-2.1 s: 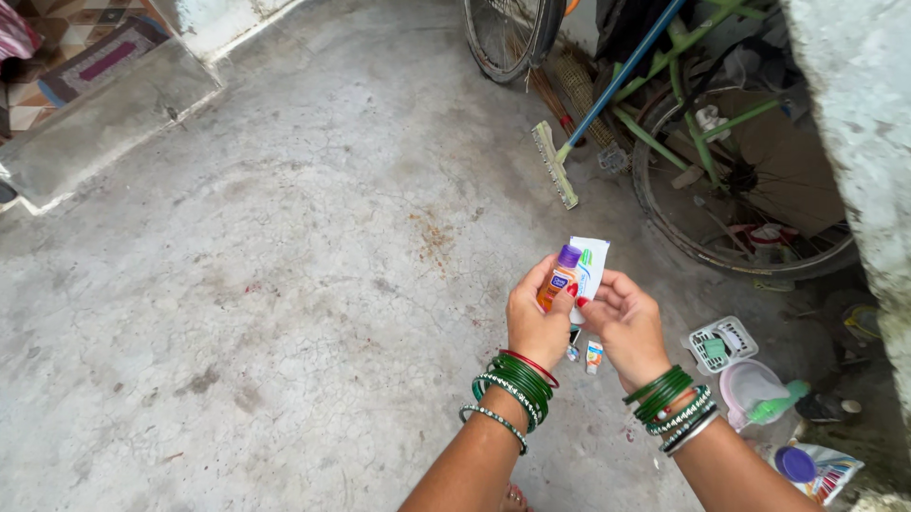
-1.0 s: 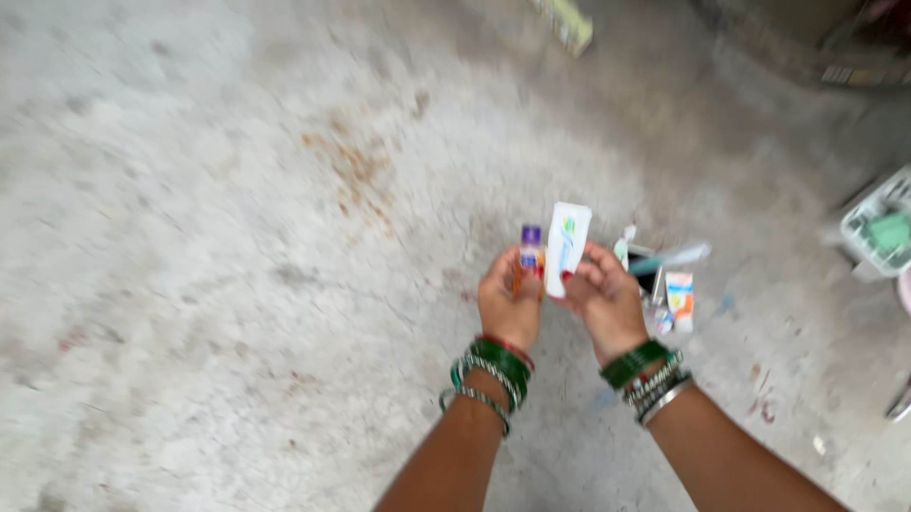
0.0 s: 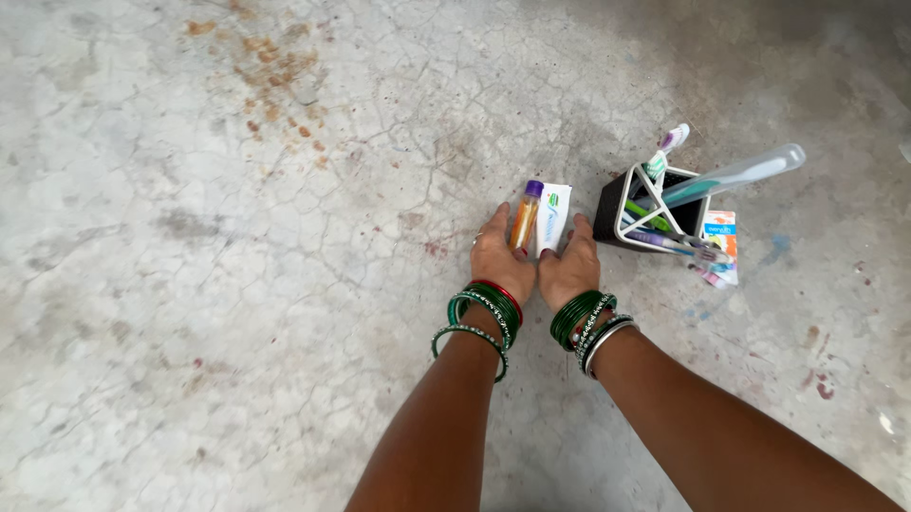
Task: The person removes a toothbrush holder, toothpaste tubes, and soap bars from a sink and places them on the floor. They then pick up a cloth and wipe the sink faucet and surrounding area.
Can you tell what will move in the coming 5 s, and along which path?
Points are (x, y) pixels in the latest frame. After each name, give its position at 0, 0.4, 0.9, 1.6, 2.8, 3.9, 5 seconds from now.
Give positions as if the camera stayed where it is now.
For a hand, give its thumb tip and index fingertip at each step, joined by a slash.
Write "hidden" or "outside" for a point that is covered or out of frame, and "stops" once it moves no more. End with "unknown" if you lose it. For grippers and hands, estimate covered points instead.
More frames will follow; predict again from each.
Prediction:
small orange bottle with purple cap: (525, 218) (527, 186) stops
small white tube with green logo: (552, 218) (567, 184) stops
left hand: (516, 255)/(502, 205) (571, 262)/(532, 196) unknown
right hand: (551, 249)/(583, 212) (633, 261)/(673, 172) unknown

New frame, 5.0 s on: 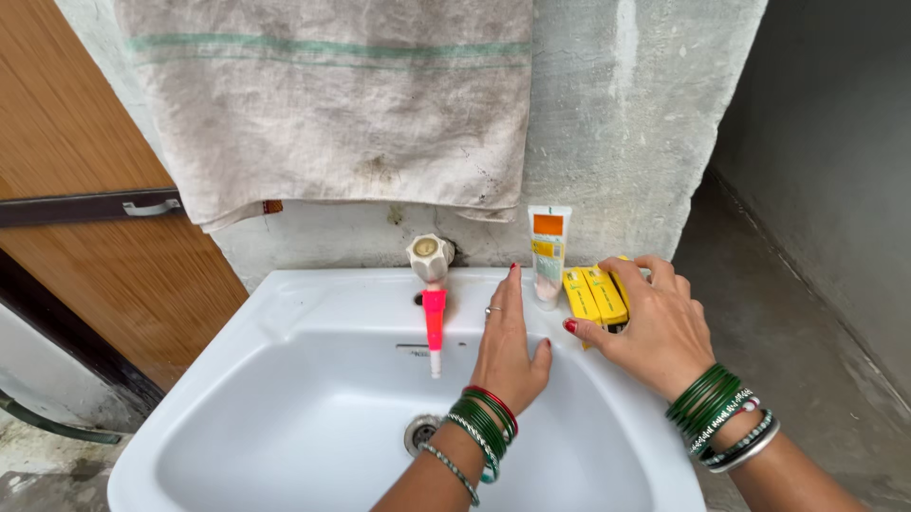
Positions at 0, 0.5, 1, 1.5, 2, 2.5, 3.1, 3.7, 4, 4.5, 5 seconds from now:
white Dant Kanti toothpaste tube: (548, 253) (530, 248) (519, 256) (506, 266) (516, 252) (383, 278) outside hidden hidden hidden outside
left hand: (545, 345)/(512, 266) (537, 338)/(504, 272) (535, 314)/(515, 268) (502, 297)/(499, 275) (499, 282)/(497, 256) (392, 301)/(387, 281) outside unknown
right hand: (576, 334)/(607, 268) (538, 266)/(551, 265) (519, 289)/(537, 284) (578, 266)/(573, 262) (541, 306)/(534, 259) (429, 331)/(407, 295) outside unknown

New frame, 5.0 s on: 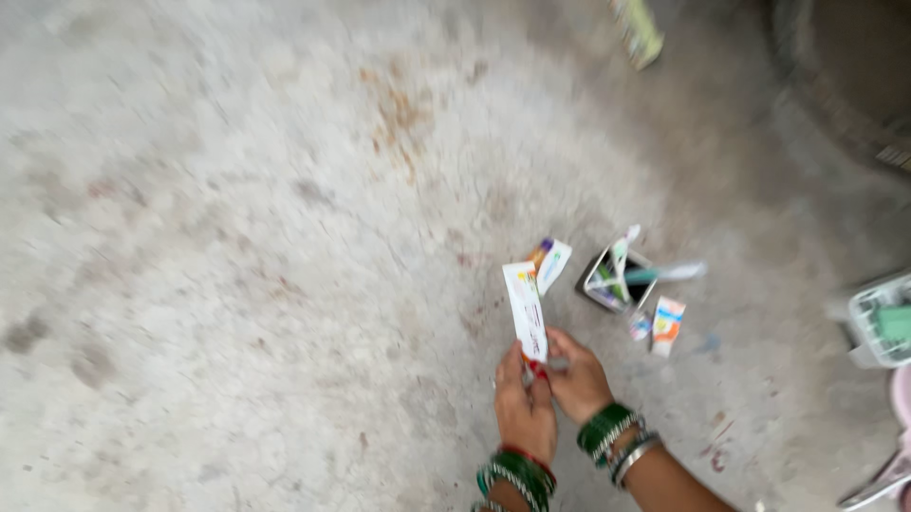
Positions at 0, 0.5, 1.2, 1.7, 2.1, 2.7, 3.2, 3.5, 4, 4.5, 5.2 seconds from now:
white Dant Kanti toothpaste tube: (527, 311) (509, 291) (520, 293) (520, 293) (520, 293) (520, 293) hidden hidden hidden hidden hidden
left hand: (534, 374)/(516, 337) (524, 331)/(508, 311) (601, 366)/(543, 303) outside unknown
right hand: (538, 365)/(538, 326) (528, 324)/(527, 301) (630, 341)/(647, 287) outside unknown

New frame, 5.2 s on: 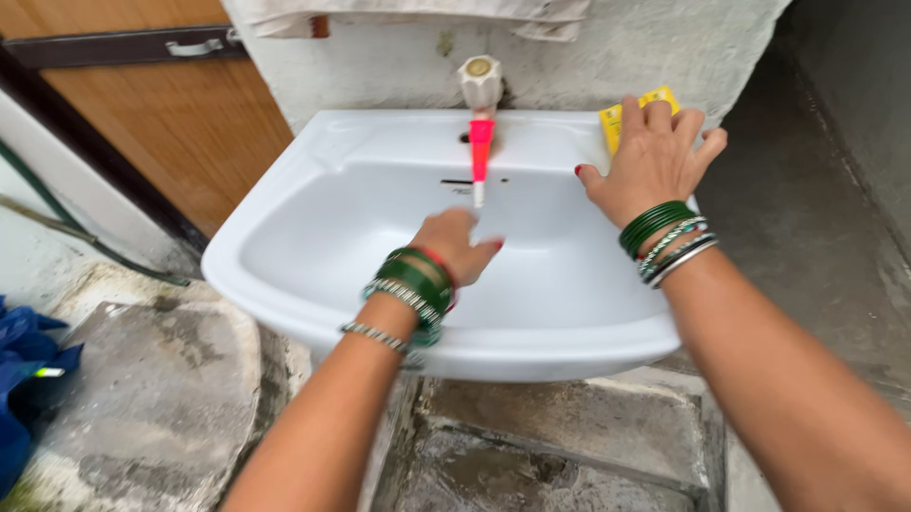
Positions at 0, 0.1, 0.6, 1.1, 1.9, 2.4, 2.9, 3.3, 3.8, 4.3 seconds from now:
yellow pack of soap bars: (639, 119) (639, 119) (667, 129) (679, 134) (617, 155) (586, 181) (461, 182) (340, 237) (143, 457) outside
left hand: (496, 239)/(470, 225) (542, 186)/(518, 167) (674, 151)/(638, 118) (688, 155)/(637, 115) (618, 128)/(613, 136) (587, 161)/(573, 162) (447, 168)/(425, 174) (300, 235)/(288, 233) (116, 476)/(67, 481) outside
right hand: (584, 174)/(629, 109) (591, 170)/(630, 125) (645, 164)/(688, 109) (653, 165)/(715, 106) (617, 176)/(666, 115) (611, 169)/(639, 125) (486, 200)/(474, 141) (336, 330)/(340, 199) outside/(111, 445) outside

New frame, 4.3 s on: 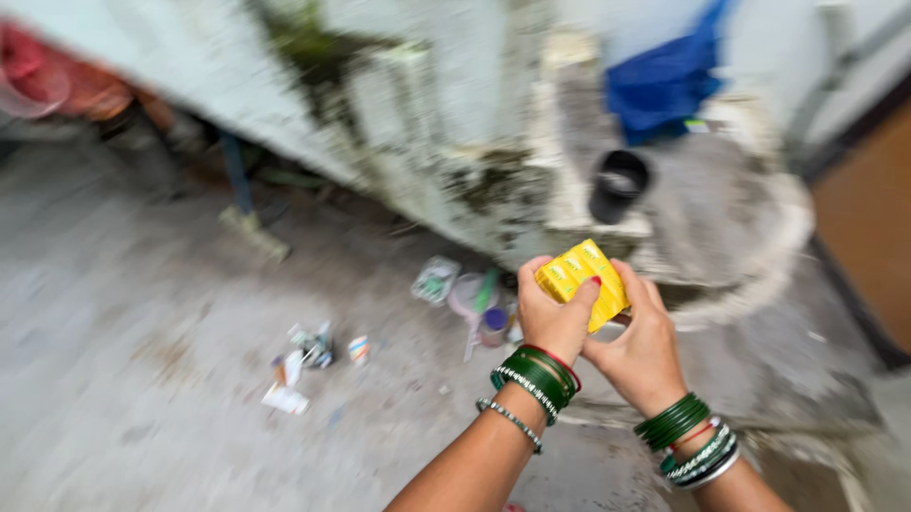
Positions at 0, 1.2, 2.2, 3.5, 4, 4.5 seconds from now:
yellow pack of soap bars: (584, 284) (288, 308) (342, 345) (351, 344) stops
left hand: (591, 281)/(547, 258) (298, 309)/(272, 302) (350, 359)/(346, 358) (365, 360)/(357, 360) (327, 353)/(321, 352) (317, 303)/(305, 301)
right hand: (573, 329)/(611, 258) (287, 332)/(290, 279) (343, 358)/(348, 329) (370, 367)/(370, 347) (349, 341)/(348, 320) (327, 300)/(330, 276)

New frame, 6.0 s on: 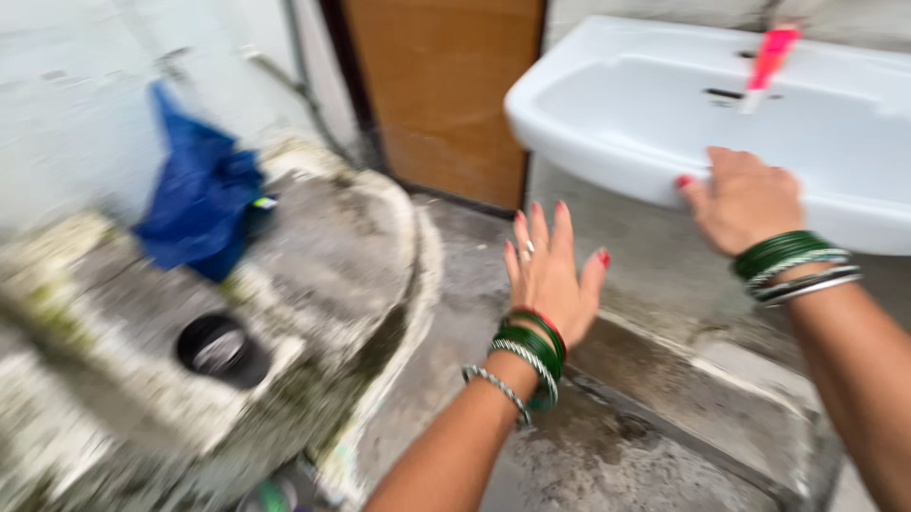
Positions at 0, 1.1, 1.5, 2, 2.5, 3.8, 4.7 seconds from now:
small wet grey cloth: (218, 353) (218, 353) (218, 353) (218, 353) (266, 354) (263, 350) (202, 349)
left hand: (602, 261)/(554, 208) (540, 151)/(518, 107) (321, 323)/(252, 313) (282, 377)/(207, 365) (288, 383)/(210, 350) (284, 382)/(211, 343) (284, 380)/(214, 343)

